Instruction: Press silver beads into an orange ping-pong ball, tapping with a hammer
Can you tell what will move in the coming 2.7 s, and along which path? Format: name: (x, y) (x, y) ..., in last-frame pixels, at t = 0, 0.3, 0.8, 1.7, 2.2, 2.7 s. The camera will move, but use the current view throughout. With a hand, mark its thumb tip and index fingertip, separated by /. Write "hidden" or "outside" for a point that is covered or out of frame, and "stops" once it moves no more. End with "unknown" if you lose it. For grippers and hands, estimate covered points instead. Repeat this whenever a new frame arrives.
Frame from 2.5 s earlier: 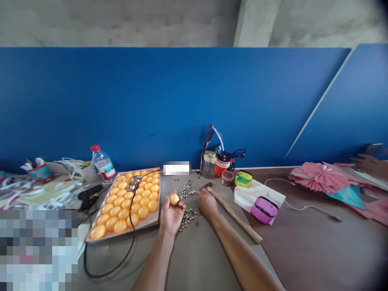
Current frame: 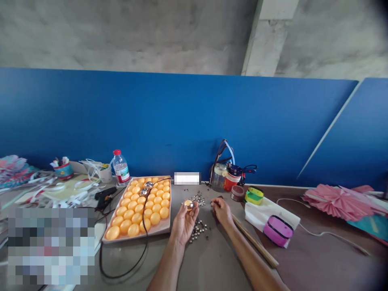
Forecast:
small silver bead: (212, 204) (198, 200) (201, 202) (197, 206) hidden hidden
left hand: (188, 205)/(188, 202) (188, 205)/(187, 203) (192, 205)/(189, 199) (195, 206)/(190, 197) (197, 207)/(191, 197) (194, 204)/(193, 200)
right hand: (212, 202)/(211, 201) (200, 198)/(201, 198) (203, 200)/(203, 201) (197, 204)/(199, 206) (198, 206)/(200, 206) (203, 200)/(204, 202)

